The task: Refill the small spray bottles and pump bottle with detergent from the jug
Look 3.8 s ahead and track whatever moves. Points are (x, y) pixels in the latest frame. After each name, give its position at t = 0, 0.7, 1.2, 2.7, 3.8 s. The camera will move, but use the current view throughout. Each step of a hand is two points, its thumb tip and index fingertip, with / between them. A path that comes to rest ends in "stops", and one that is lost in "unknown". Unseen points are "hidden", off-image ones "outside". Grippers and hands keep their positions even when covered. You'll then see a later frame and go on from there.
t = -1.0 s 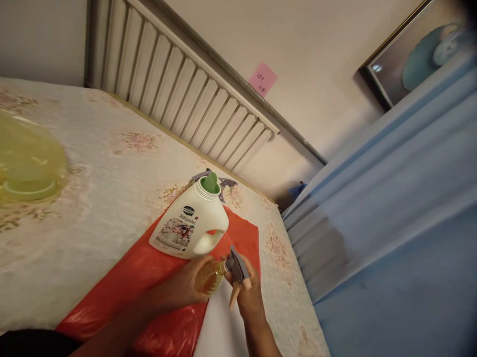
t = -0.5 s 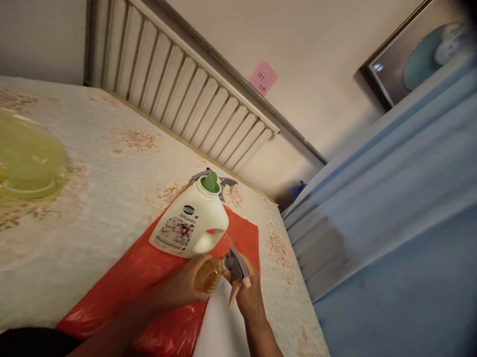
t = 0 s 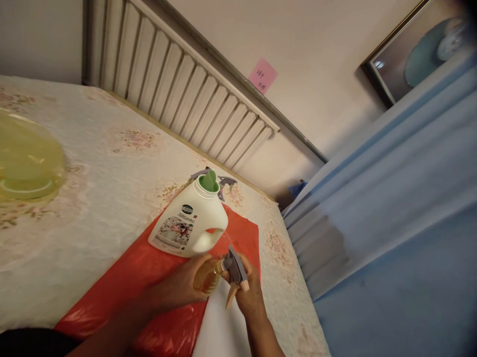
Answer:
yellow spray bottle with grey and peach trigger: (215, 274) (215, 275) (214, 273) (221, 267) (220, 265)
left hand: (214, 292)/(220, 259) (217, 284)/(216, 254) (221, 276)/(224, 260) stops
right hand: (222, 270)/(221, 260) (221, 271)/(224, 266) (219, 271)/(223, 270) (222, 263)/(225, 263) (217, 272)/(223, 270)

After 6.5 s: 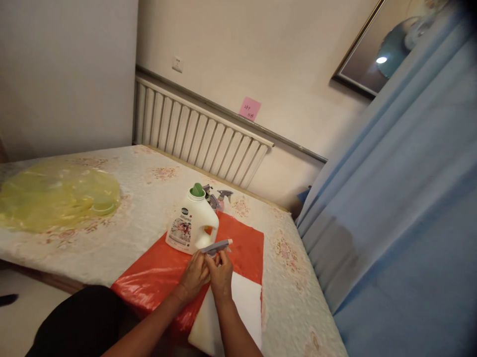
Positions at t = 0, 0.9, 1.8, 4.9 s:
yellow spray bottle with grey and peach trigger: (212, 257) (212, 257) (205, 264) (261, 229)
right hand: (209, 257)/(211, 262) (209, 256)/(211, 261) (202, 266)/(208, 255) (213, 216)/(216, 209)

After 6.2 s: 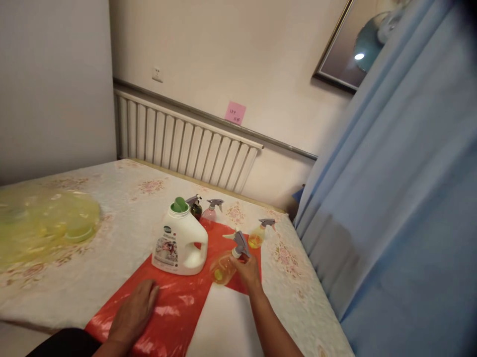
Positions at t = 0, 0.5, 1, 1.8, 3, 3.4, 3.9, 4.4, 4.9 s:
yellow-green spray bottle body: (224, 269) (202, 306) (206, 328) outside (213, 348) outside outside (206, 354) (203, 349)
grey spray head with pale green trigger and tube: (241, 244) (224, 273) (222, 284) (227, 295) (229, 291) (228, 292) (234, 288) (246, 286) (273, 286)
left hand: (156, 286)/(157, 289) (199, 316)/(196, 279) (204, 340)/(205, 297) outside/(229, 318) outside/(214, 309) outside/(220, 317) outside/(218, 324) outside/(211, 317) outside/(205, 314)
right hand: (230, 257)/(231, 252) (208, 295)/(210, 285) (212, 302)/(215, 291) (229, 317)/(221, 311) (219, 310)/(220, 300) (220, 309)/(219, 305) (228, 304)/(226, 297) (235, 301)/(237, 291) (262, 296)/(264, 287)

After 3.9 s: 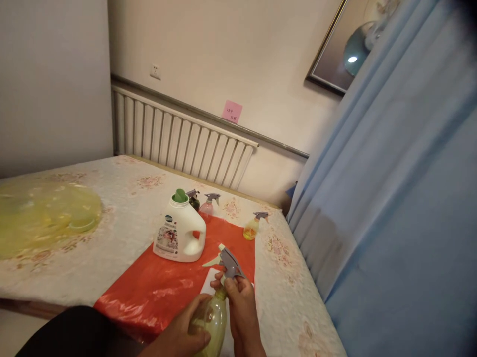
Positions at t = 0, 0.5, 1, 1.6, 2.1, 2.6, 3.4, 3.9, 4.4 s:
yellow-green spray bottle body: (209, 323) (205, 322) (203, 318) (199, 306) (200, 279) (198, 274) (196, 273) stops
grey spray head with pale green trigger and tube: (230, 264) (240, 263) (263, 262) (263, 261) (269, 245) (230, 246) (218, 255) (211, 254) (211, 254)
left hand: (210, 335)/(216, 298) (205, 334)/(209, 293) (201, 329)/(204, 291) (198, 319)/(198, 284) (202, 286)/(202, 263) (197, 280)/(202, 257) unknown
right hand: (225, 276)/(223, 272) (230, 275)/(232, 269) (253, 270)/(256, 264) (255, 268)/(257, 269) (262, 248)/(264, 247) (234, 252)/(232, 246) (225, 261)/(221, 257) (199, 239)/(203, 229) (185, 232)/(188, 226)

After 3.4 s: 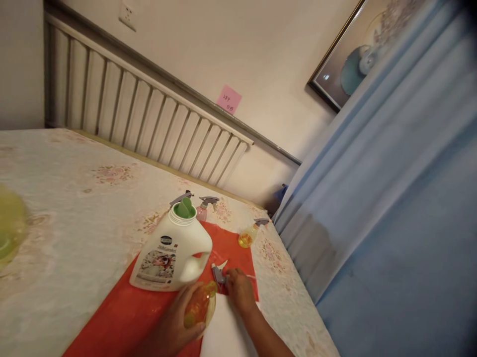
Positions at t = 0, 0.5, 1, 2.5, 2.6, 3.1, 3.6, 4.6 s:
yellow-green spray bottle body: (201, 309) (200, 309) (200, 306) hidden (187, 285) stops
white detergent jug with green spout: (173, 251) (173, 251) (170, 251) (249, 269) (254, 285) (255, 314) (252, 320) (251, 322)
right hand: (230, 282)/(223, 277) (208, 263)/(210, 248) (188, 255)/(189, 244) (259, 255)/(266, 256) (262, 267)/(270, 268) (269, 308)/(274, 307) (267, 305)/(270, 312) (263, 302)/(266, 308)

